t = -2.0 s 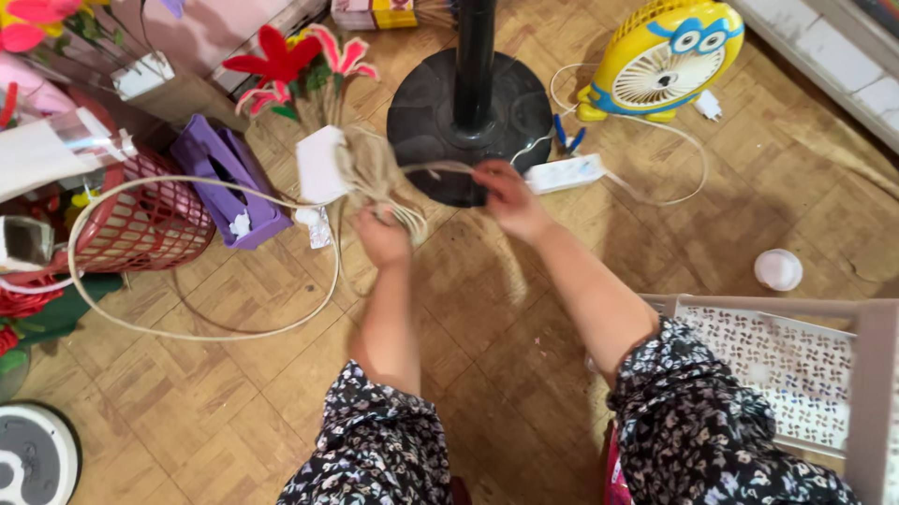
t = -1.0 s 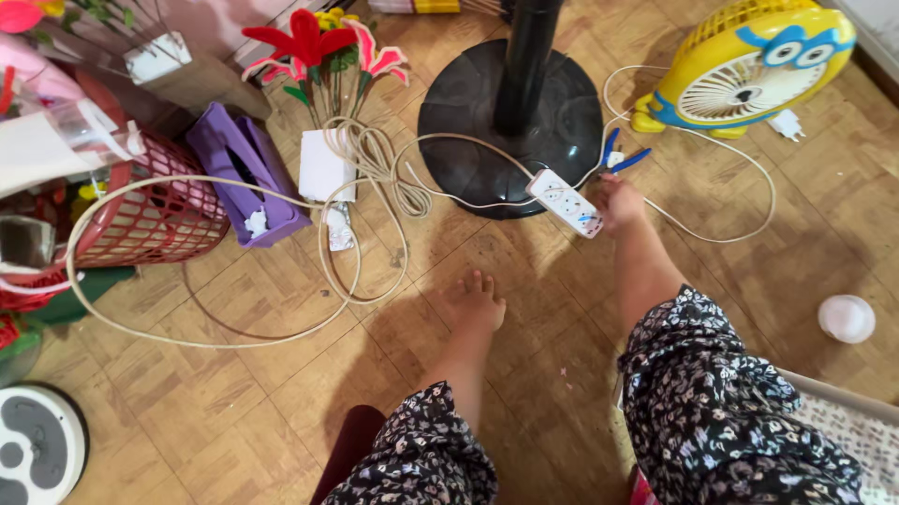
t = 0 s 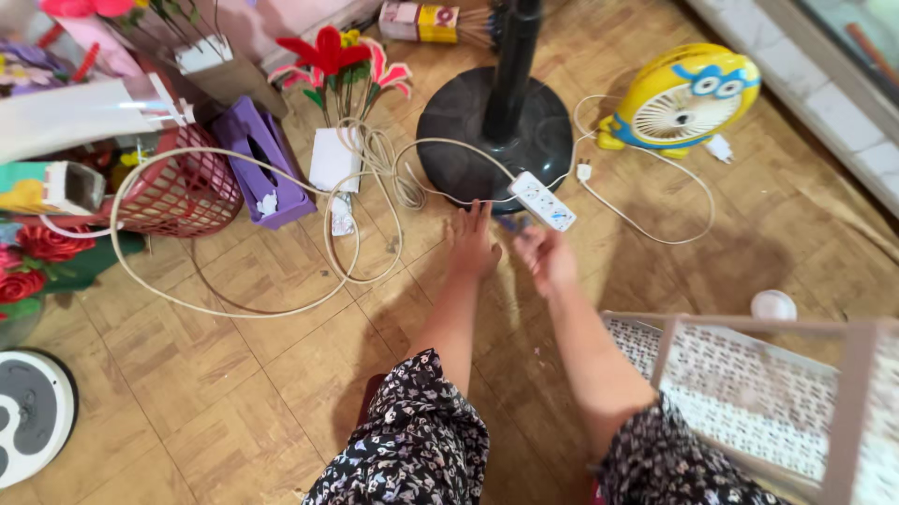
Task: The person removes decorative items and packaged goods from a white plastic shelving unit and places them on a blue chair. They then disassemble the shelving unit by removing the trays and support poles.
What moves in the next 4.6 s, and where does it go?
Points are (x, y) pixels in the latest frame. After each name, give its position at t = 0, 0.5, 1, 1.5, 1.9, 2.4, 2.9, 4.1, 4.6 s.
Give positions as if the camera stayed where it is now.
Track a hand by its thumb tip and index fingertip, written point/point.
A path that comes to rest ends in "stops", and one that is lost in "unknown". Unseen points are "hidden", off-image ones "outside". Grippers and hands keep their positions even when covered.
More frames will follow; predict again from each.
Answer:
blue-handled pliers: (514, 224) (538, 312) (629, 436) outside outside outside outside stops
white plastic shelving unit: (751, 400) (751, 400) (751, 400) (751, 400) (751, 400) (751, 400) (751, 400) outside outside
left hand: (497, 244)/(489, 202) (543, 318)/(543, 308) (632, 426)/(619, 423) outside outside outside outside outside outside
right hand: (550, 229)/(531, 231) (556, 343)/(553, 350) outside/(689, 480) outside outside outside outside outside outside

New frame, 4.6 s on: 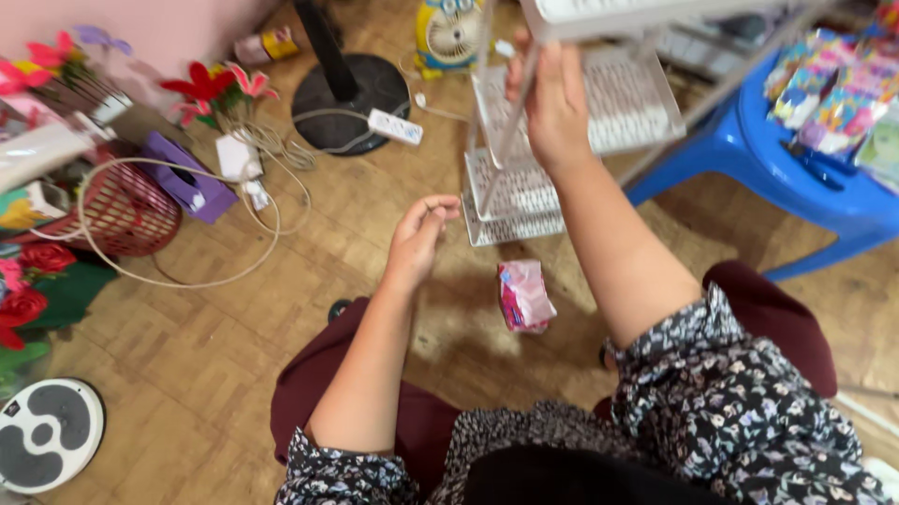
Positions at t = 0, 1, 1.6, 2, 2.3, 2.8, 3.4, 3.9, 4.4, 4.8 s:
white plastic shelving unit: (583, 112) (559, 118) (559, 118) (582, 103) (582, 102) (567, 109) (581, 116) (582, 106) stops
pink tissue pack: (524, 296) (533, 293) (621, 262) (638, 260) stops
white perforated tray: (660, 7) (579, 60) (579, 60) outside outside outside outside outside outside outside
white plastic pole: (517, 105) (491, 125) (491, 125) (497, 110) (505, 112) (496, 111) (480, 121) stops
white plastic pole: (485, 35) (461, 70) (461, 70) (465, 11) (471, 4) outside stops
white plastic pole: (744, 70) (728, 86) (728, 86) (744, 53) (751, 51) (748, 53) (735, 72) (733, 69) (730, 71) (724, 73)
left hand: (441, 210)/(454, 201) (449, 209)/(460, 204) (457, 202)/(469, 199) (456, 194)/(470, 189) (453, 195)/(467, 188) (451, 175)/(459, 163) outside outside outside outside
right hand: (553, 46)/(520, 38) (549, 286)/(547, 285) (617, 214)/(614, 213) (524, 50)/(518, 34) (530, 37)/(498, 44) (612, 64)/(598, 57) outside outside outside/(743, 3) outside

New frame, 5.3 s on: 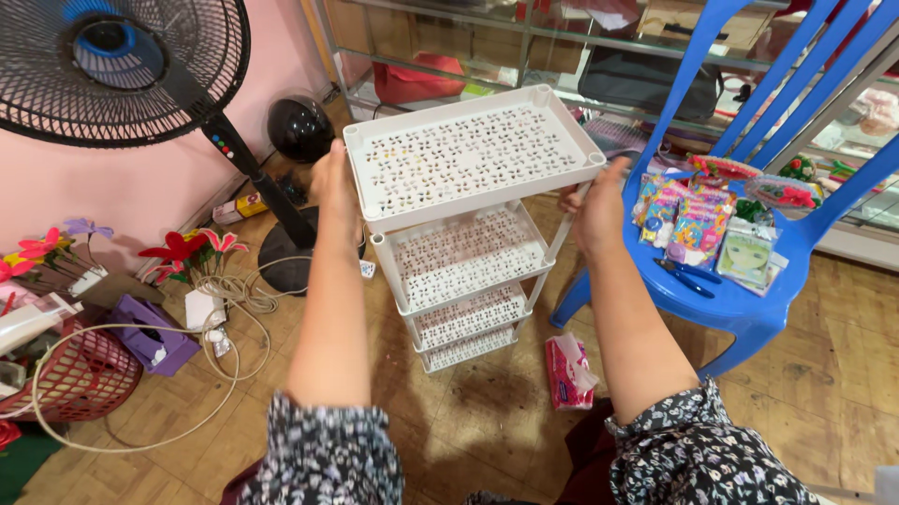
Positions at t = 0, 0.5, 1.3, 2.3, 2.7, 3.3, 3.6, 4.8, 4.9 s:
white plastic shelving unit: (468, 261) (476, 261) (476, 261) (470, 269) (484, 274) stops
white perforated tray: (472, 156) (476, 165) (491, 160) (490, 150) (470, 141) (343, 230) (284, 298) (370, 365) (367, 365)
white plastic pole: (391, 274) (415, 278) stops
white plastic pole: (565, 227) (577, 223) (577, 223) (577, 229) (586, 232) stops
left hand: (334, 143)/(354, 146) (366, 176)/(380, 178) (371, 160)/(385, 157) (373, 171)/(388, 168) (331, 176)/(350, 165) (195, 290)/(218, 260) (135, 355)/(161, 330) (193, 363)/(221, 337) (194, 358)/(222, 333)
right hand: (623, 160)/(572, 176) (530, 114)/(515, 114) (582, 103)/(555, 111) (628, 183)/(590, 187) (632, 195)/(622, 164) (490, 248)/(469, 212) (431, 292)/(407, 286) (386, 394)/(384, 386) (383, 398)/(382, 390)

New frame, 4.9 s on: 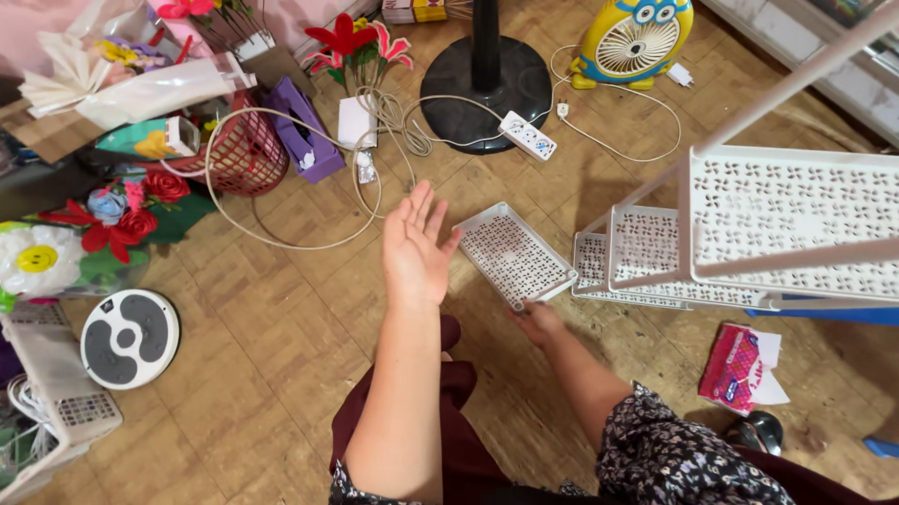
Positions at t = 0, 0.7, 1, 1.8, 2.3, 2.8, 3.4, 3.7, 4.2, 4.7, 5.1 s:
white perforated tray: (514, 255) (501, 251) (493, 253) stops
white plastic pole: (801, 257) (801, 257) (801, 257) (788, 247) (777, 244) (835, 218) (699, 221) outside (604, 171) (503, 229) (501, 245)
white plastic pole: (794, 77) (794, 77) (794, 77) (794, 77) (794, 77) (794, 77) (821, 54) outside (600, 164) (499, 225) (495, 243)
left hand: (402, 205)/(426, 183) (430, 192)/(459, 169) (563, 229)/(574, 199) (669, 321)/(690, 271) (674, 323)/(685, 274) (673, 318)/(689, 267) (677, 322)/(694, 271) (670, 321)/(689, 268) (497, 233)/(548, 214) (426, 252)/(454, 236) (422, 247)/(453, 228)
right hand: (521, 296)/(520, 286) (512, 288)/(504, 286) (600, 265)/(592, 260) (716, 227)/(712, 225) (703, 207)/(696, 245) (729, 208)/(731, 234) (750, 42)/(739, 57) outside (553, 197)/(547, 205) (491, 254)/(493, 258) (493, 276)/(497, 268)

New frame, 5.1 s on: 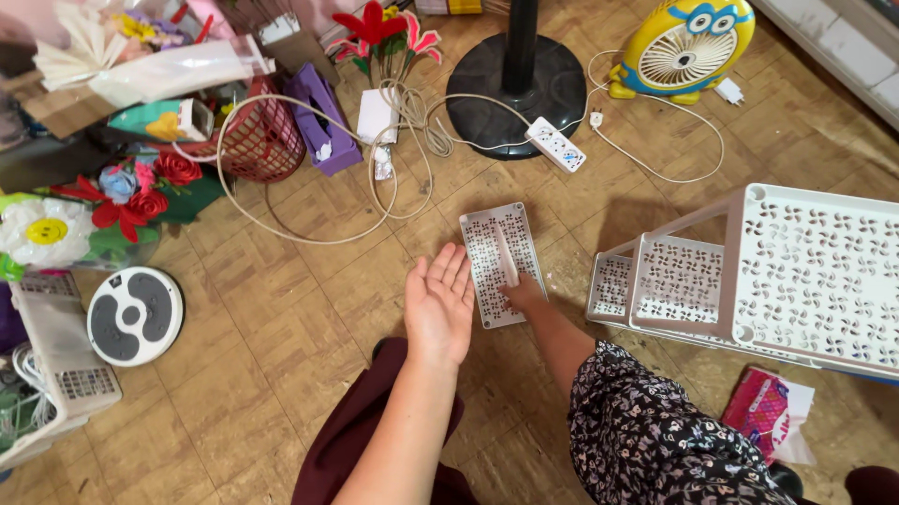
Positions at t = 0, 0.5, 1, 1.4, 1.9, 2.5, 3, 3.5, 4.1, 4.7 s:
white plastic shelving unit: (780, 288) (780, 288) (780, 288) (789, 291) (745, 273) (760, 289) (769, 304) (789, 320) (809, 334) (844, 326)
white plastic pole: (503, 254) (486, 271) stops
white plastic pole: outside outside outside outside outside outside outside outside outside (796, 318)
white plastic pole: outside outside outside outside outside outside outside outside outside (776, 303)
left hand: (420, 262)/(456, 242) (441, 270)/(477, 252) (640, 312)/(668, 298) (783, 369)/(824, 360) (693, 323)/(745, 314) (694, 334)/(760, 328) (679, 344)/(742, 340) (691, 355)/(752, 352) (701, 357)/(754, 355) (713, 359)/(736, 328)
right hand: (497, 288)/(503, 279) (507, 291)/(509, 281) (664, 336)/(654, 315) outside outside outside outside outside outside (715, 359)/(712, 344)

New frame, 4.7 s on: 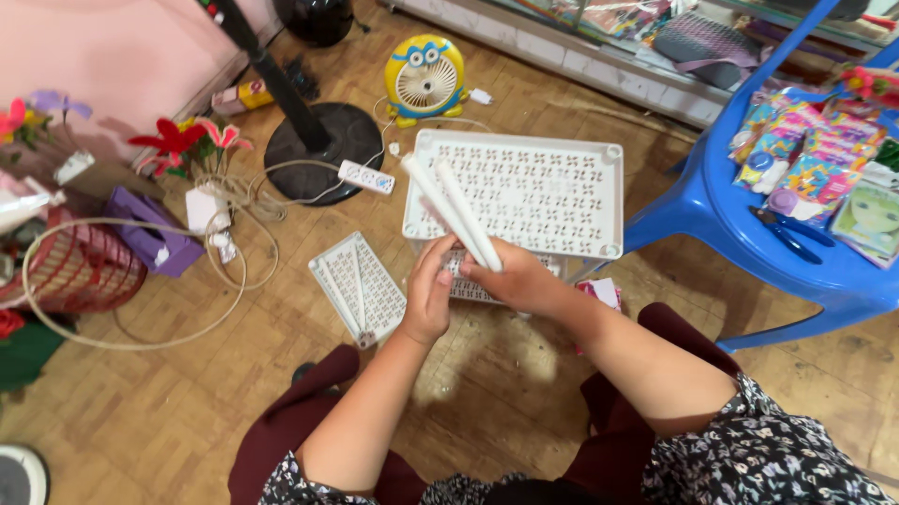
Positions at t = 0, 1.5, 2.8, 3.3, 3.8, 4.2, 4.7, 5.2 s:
white plastic shelving unit: (513, 208) (573, 189) (561, 183) (561, 183) (561, 183) (561, 183) (561, 183) (546, 181)
white perforated tray: (358, 289) (358, 289) (409, 265) (401, 261) stops
white plastic pole: (468, 213) (211, 262) (243, 261) (322, 245) (386, 267) hidden hidden hidden
white plastic pole: (442, 208) (216, 230) (248, 232) (322, 224) (392, 256) hidden hidden hidden
left hand: (453, 270)/(457, 241) (291, 258)/(288, 246) (318, 266)/(317, 254) (355, 272)/(349, 262) (346, 268)/(332, 261) (382, 260)/(384, 240) (435, 255)/(439, 237) (444, 207)/(431, 178)
right hand: (465, 272)/(464, 264) (453, 275)/(451, 261) (450, 311)/(451, 309) (368, 301)/(359, 301) (402, 290)/(411, 289) (439, 283)/(438, 284) (604, 263)/(600, 250) (639, 223)/(624, 219)

